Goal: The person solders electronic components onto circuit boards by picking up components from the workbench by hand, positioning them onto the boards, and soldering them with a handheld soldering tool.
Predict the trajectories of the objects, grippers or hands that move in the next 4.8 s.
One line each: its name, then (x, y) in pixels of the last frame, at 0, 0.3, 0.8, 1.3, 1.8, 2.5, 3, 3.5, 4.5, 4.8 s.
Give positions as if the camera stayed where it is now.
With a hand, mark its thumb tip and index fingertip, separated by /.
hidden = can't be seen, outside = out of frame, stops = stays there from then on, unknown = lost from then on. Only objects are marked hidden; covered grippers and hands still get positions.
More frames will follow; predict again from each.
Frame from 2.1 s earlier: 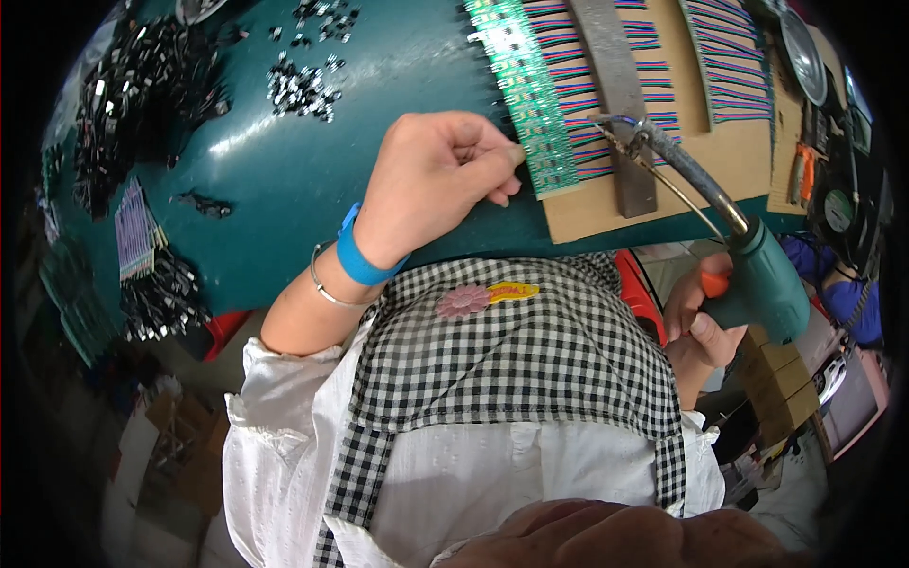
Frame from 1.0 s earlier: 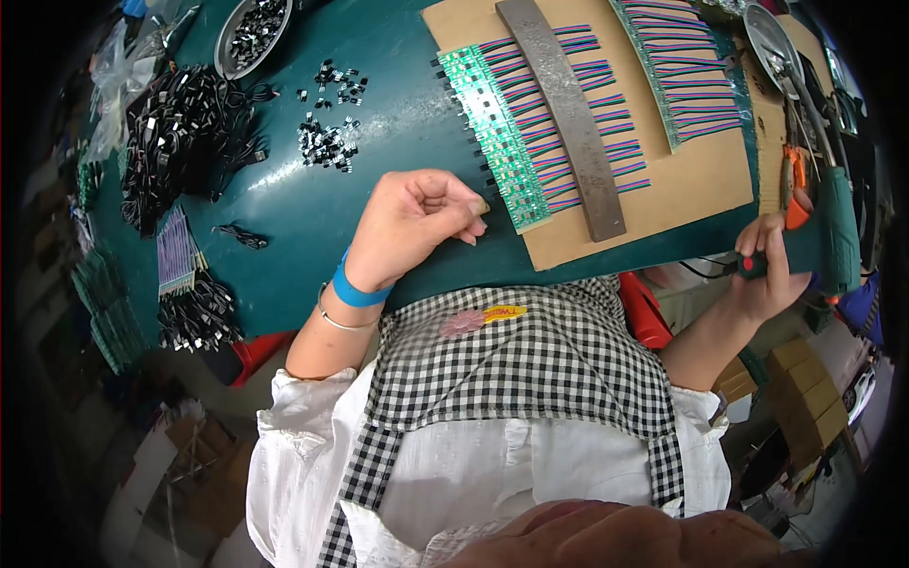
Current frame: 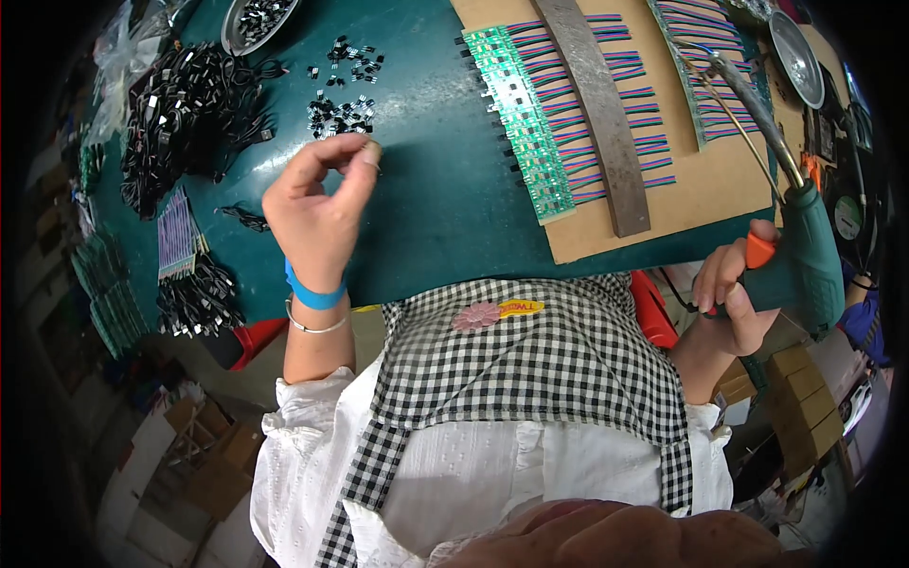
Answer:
green soldering gun: (807, 234) (738, 231) (678, 241) (671, 234) (738, 275) (721, 290) (710, 288) (704, 283) (753, 279) (751, 283)
small black electronic component: (375, 143) (417, 170) (495, 224) (571, 283) (523, 194) stops
left hand: (372, 150)/(364, 141) (541, 285)/(548, 264) (569, 311)/(570, 295) (548, 284)/(547, 275) (515, 196)/(511, 205) (508, 192)/(513, 200) (511, 194)/(513, 203) (510, 197)/(513, 204) (518, 192)/(515, 204) (519, 191)/(515, 203)
right hand: (737, 290)/(757, 208) (629, 299)/(671, 202) (590, 302)/(603, 226) (592, 288)/(608, 220) (678, 329)/(691, 257) (670, 343)/(682, 276) (659, 337)/(669, 297) (652, 330)/(664, 306) (687, 329)/(707, 288) (682, 320)/(709, 272)

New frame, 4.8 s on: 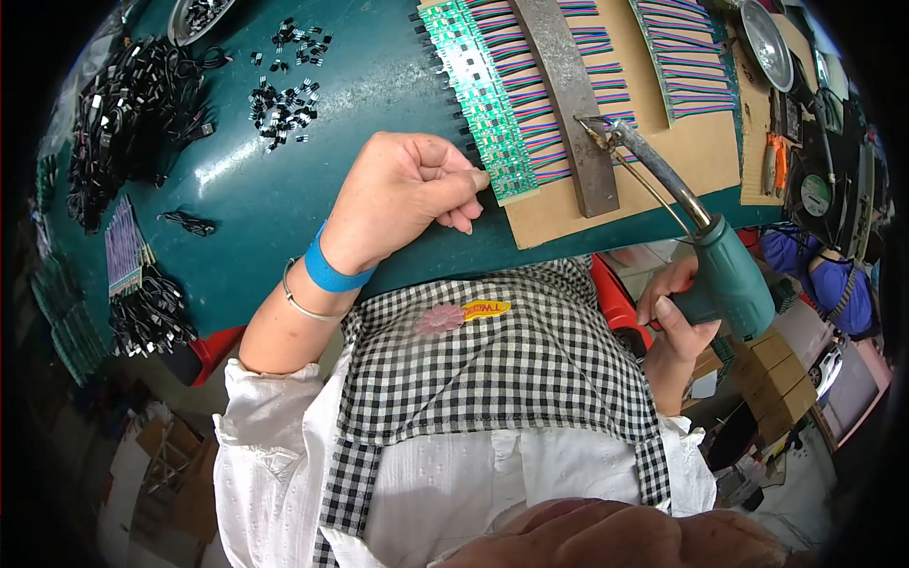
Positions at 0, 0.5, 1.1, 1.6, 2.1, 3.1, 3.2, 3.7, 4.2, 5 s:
green soldering gun: (726, 263) (748, 225) (751, 217) (829, 173) (816, 102) hidden hidden hidden (866, 194) (838, 109)
small black electronic component: (489, 177) (485, 180) (480, 182) (469, 181) (470, 184) hidden hidden (476, 183) stops
left hand: (482, 176)/(478, 189) (480, 177)/(476, 189) (474, 178)/(470, 190) (462, 174)/(461, 189) (463, 175)/(459, 190) (458, 163)/(457, 176) (464, 164)/(462, 176) (473, 177)/(469, 189) (475, 185)/(471, 196) (476, 186)/(474, 199)
right hand: (657, 303)/(681, 253) (729, 295)/(712, 250) (741, 285)/(724, 235) (792, 176)/(807, 163) (777, 117)/(785, 95) unknown

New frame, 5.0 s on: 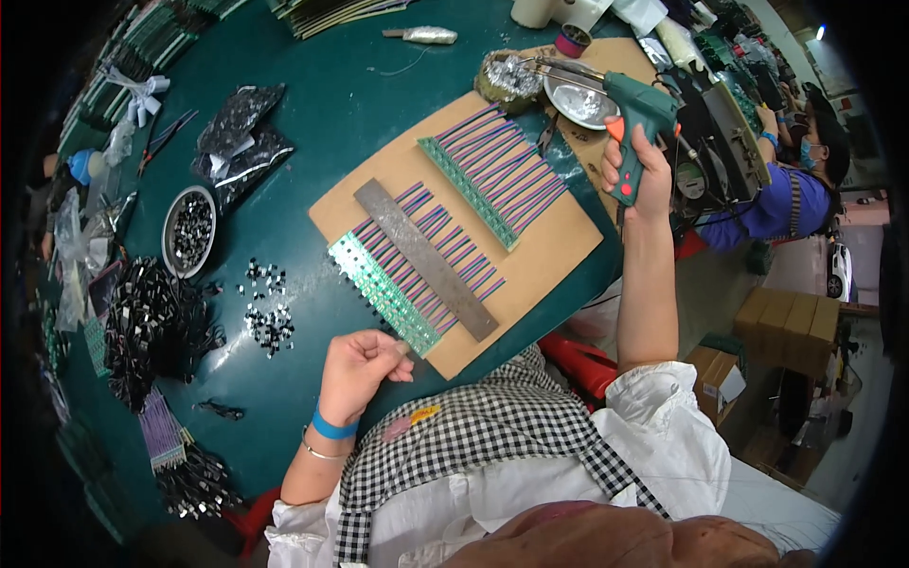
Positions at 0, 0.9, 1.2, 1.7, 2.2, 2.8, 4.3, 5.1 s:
green soldering gun: (635, 104) (575, 320) (576, 315) (571, 318) (575, 320) (553, 278) (475, 203) (474, 227)
left hand: (403, 346)/(406, 354) (408, 340)/(411, 342) (409, 339)/(411, 343) (408, 339)/(411, 342) (408, 339)/(411, 345) (403, 338)/(406, 342) (490, 288)/(439, 201) (458, 289)/(444, 217)
right hand: (646, 129)/(620, 131) (555, 383)/(554, 342) (554, 379)/(555, 339) (547, 375)/(552, 342) (553, 382)/(559, 353) (549, 350)/(523, 301) (551, 260)/(558, 242) (540, 279)/(523, 259)

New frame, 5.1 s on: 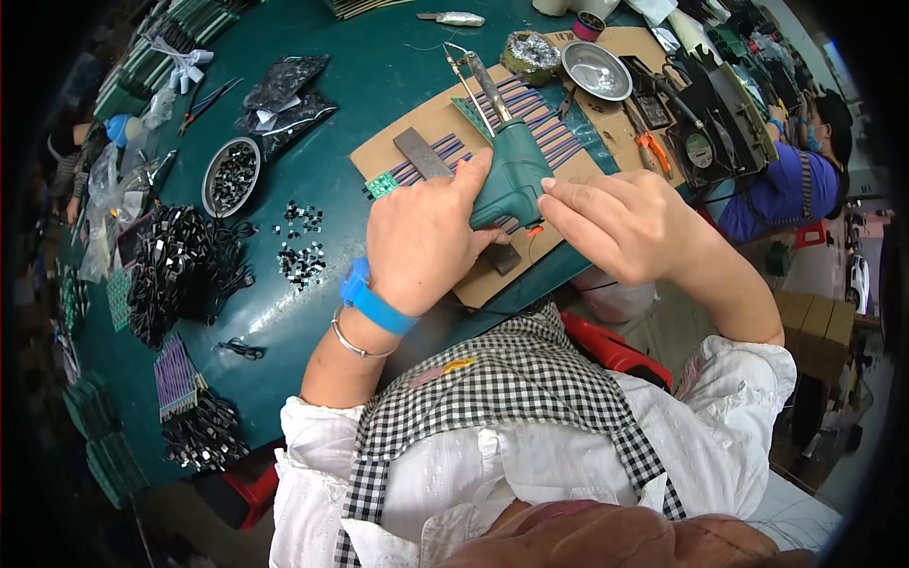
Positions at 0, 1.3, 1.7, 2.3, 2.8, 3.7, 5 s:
green soldering gun: (514, 168) (513, 154) (509, 146) (410, 88) (379, 73) (419, 81) (361, 234)
green plastic soldering gun cover: (527, 173) (615, 143) (586, 172) (673, 225) (830, 298) (669, 181) (495, 88)
thin silver solder wire: hidden (588, 198) (569, 218) (581, 194) (621, 183) (577, 190) hidden
left hand: (495, 234)/(485, 158) (515, 229)/(486, 147) (511, 225)/(478, 142) (464, 177)/(382, 95) (441, 140)/(341, 74) (466, 174)/(384, 83) (425, 342)/(412, 186)
right hand: (579, 223)/(562, 197) (629, 166)/(634, 158) (595, 189)/(599, 189) (672, 249)/(683, 248) (800, 316)/(816, 325) (672, 203)/(680, 175) (469, 68)/(462, 76)

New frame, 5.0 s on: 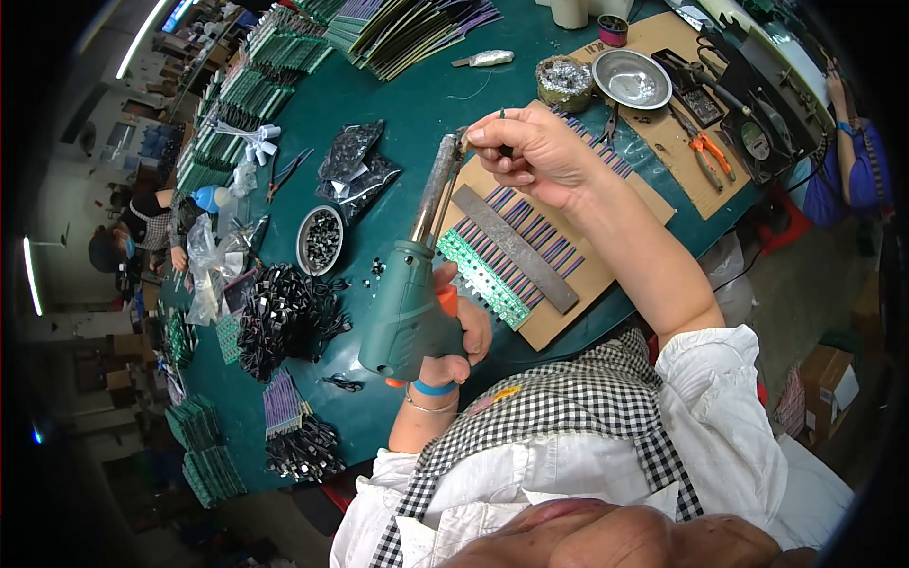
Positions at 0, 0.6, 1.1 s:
green soldering gun: (405, 298) (435, 287) (468, 246)
green plastic soldering gun cover: (504, 145) (526, 134) (565, 123)
left hand: (458, 380)/(448, 251) (502, 377)/(471, 245) (427, 335)/(495, 222)
right hand: (474, 135)/(473, 141) (494, 136)/(494, 138) (532, 125)/(534, 128)

